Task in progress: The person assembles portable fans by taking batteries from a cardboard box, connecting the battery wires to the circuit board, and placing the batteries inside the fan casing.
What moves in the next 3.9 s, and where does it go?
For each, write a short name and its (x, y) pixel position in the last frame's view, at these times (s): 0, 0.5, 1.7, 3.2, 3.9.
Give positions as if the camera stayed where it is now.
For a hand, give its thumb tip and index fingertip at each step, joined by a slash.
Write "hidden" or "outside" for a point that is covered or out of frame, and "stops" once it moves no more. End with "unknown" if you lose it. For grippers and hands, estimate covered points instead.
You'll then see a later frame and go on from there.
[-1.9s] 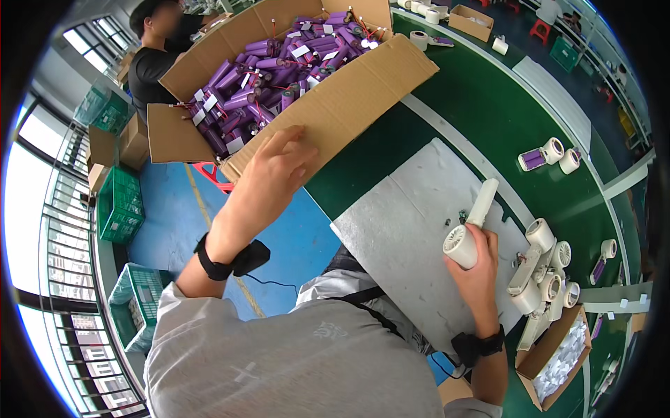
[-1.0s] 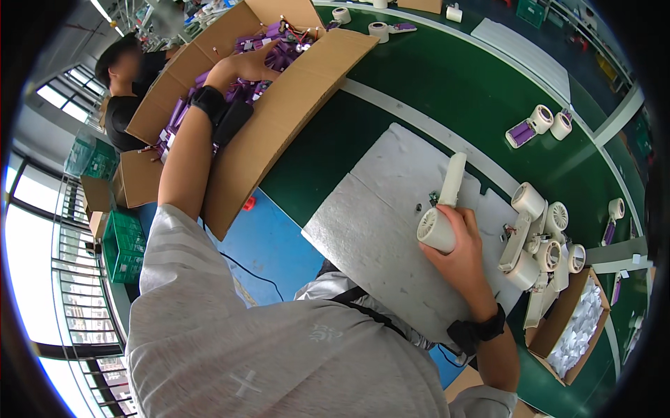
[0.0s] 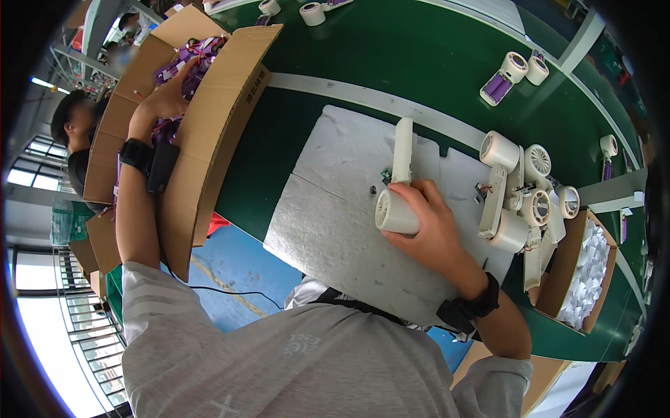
bunch of purple battery packs: hidden hidden (198, 63) (201, 63) (213, 51)
left hand: (198, 99)/(202, 58) (188, 88)/(176, 66) (199, 77)/(203, 52) (208, 78)/(212, 48) (210, 69)/(217, 43)

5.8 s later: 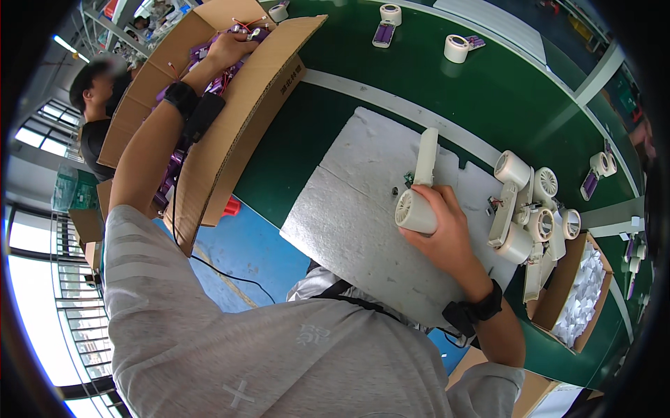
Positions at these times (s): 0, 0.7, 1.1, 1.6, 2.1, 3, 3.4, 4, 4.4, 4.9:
white handheld fan casing: (420, 191) (420, 191) (421, 192) (420, 190) (418, 193) (449, 201) (439, 192) (447, 161) (444, 190) (445, 188)
bunch of purple battery packs: (245, 40) (214, 39) (168, 22) (217, 186) (306, 114) (303, 120) stops
purple two-cell battery pack: hidden hidden hidden (179, 112) (305, 87) (370, 96) (435, 129) (468, 214) (463, 232) (441, 231)
left hand: (256, 47)/(251, 48) (219, 24)/(224, 25) outside/(174, 2) (159, 123)/(206, 89) (305, 92)/(300, 91) (353, 87)/(382, 91) (424, 120)/(447, 131) (456, 204)/(459, 175) (414, 203)/(423, 183) (412, 196)/(423, 187)

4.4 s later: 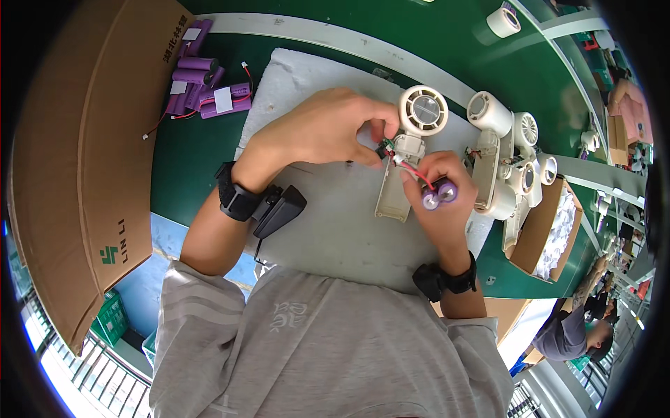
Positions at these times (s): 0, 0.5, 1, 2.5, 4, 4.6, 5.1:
purple two-cell battery pack: (439, 193) (412, 196) (404, 193) (427, 193) stops
left hand: (373, 165)/(381, 137) (367, 153)/(381, 141) (357, 157)/(386, 151) (394, 160)/(390, 158) (375, 163)/(397, 141) (384, 163)/(395, 139) (381, 164)/(399, 142)
right hand: (404, 176)/(426, 177) (390, 173)/(407, 179) (394, 181)/(403, 179) (400, 168)/(403, 155) (393, 172)/(394, 157) (403, 169)/(405, 154) (402, 170)/(405, 158)

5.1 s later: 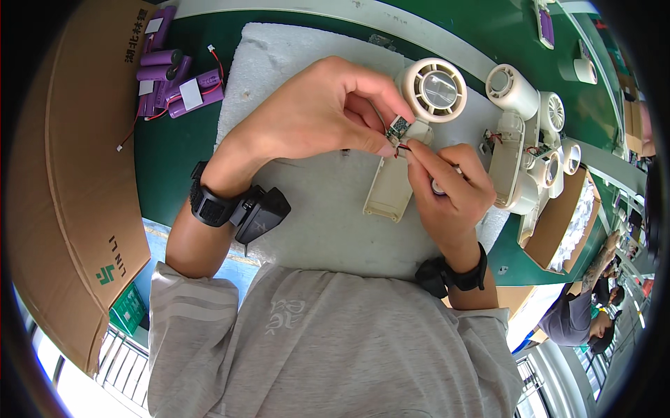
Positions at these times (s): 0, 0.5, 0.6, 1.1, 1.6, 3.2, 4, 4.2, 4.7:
white handheld fan casing: (418, 131) (416, 131) (417, 128) (415, 129) (414, 130) (413, 133) (414, 134) (413, 124) (391, 113)
purple two-cell battery pack: (439, 187) (437, 195) (442, 191) (439, 174) (436, 170) (439, 178) (438, 183) (440, 189) (430, 171)
left hand: (384, 152)/(406, 124) (372, 149)/(411, 130) (373, 145)/(414, 125) (375, 145)/(411, 129) (377, 144)/(404, 132) (375, 154)/(413, 131) (380, 153)/(416, 149) (383, 143)/(422, 138) (367, 144)/(402, 126)
right hand: (410, 156)/(413, 144) (404, 166)/(402, 154) (407, 160)/(409, 144) (403, 154)/(424, 128) (404, 153)/(419, 121) (411, 159)/(421, 146) (406, 183)/(424, 155) (416, 203)/(432, 142) (436, 173)/(444, 143)

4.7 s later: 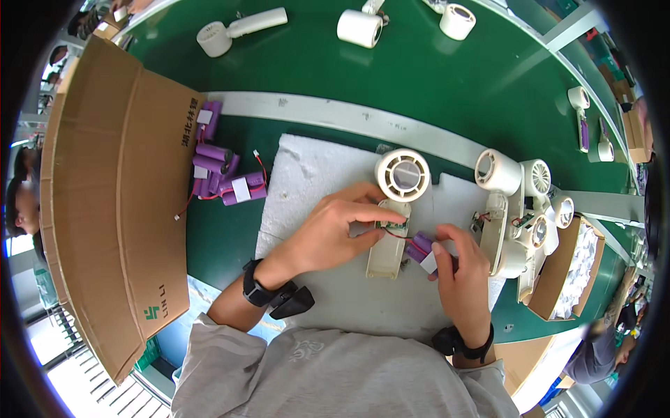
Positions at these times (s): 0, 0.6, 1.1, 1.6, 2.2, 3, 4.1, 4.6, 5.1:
white handheld fan casing: (232, 31) (232, 31) (232, 31) (232, 31) (232, 31) (232, 31) (309, 37) (243, 91) (204, 137)
white handheld fan casing: (363, 23) (363, 23) (363, 23) (363, 23) (363, 23) (363, 23) (412, 51) (372, 108) (283, 167)
small white adhesive backing paper: (429, 262) (432, 248) (424, 245) (426, 239) hidden hidden hidden hidden hidden
left hand: (377, 233)/(402, 219) (377, 228)/(399, 217) (369, 228)/(390, 214) (371, 219)/(393, 206) (374, 218)/(396, 205) (381, 221)/(403, 208) (389, 224)/(413, 211) stops
right hand: (435, 252)/(441, 226) (427, 261)/(434, 249) (419, 263)/(425, 256) (422, 257)/(427, 257) (419, 255)/(425, 249) (573, 173)/(576, 149) (371, 41)/(364, 11) (326, 91)/(322, 62) (268, 156)/(281, 95)

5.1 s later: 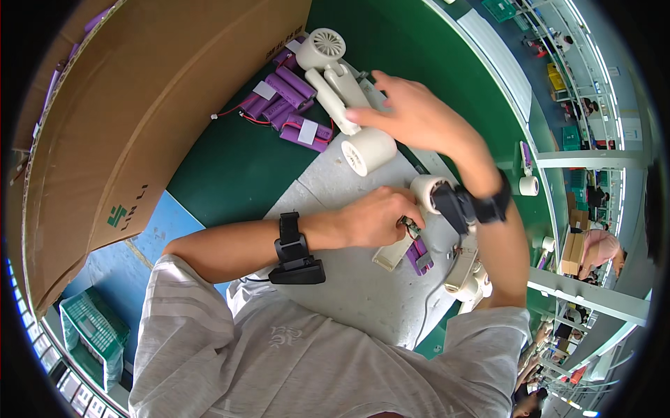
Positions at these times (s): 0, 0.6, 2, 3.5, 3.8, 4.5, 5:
white handheld fan casing: (415, 216) (416, 213) (415, 218) (415, 216) (417, 217) (432, 196) (502, 128)
purple two-cell battery pack: (420, 257) (417, 252) (393, 255) (393, 250) (395, 252) (409, 235) (497, 145)
white handheld fan casing: (331, 65) (356, 75) stops
left hand: (396, 227)/(422, 225) (396, 225)/(419, 222) (397, 225)/(419, 226) (392, 244)/(415, 228) (393, 246)/(420, 230) (411, 233)/(432, 220) (327, 111)/(355, 107)
right hand: (351, 119)/(375, 82) (410, 258)/(426, 227) (377, 275)/(403, 241) (409, 234)/(415, 231) (408, 235)/(414, 229) (399, 244)/(425, 217) (394, 247)/(402, 229)

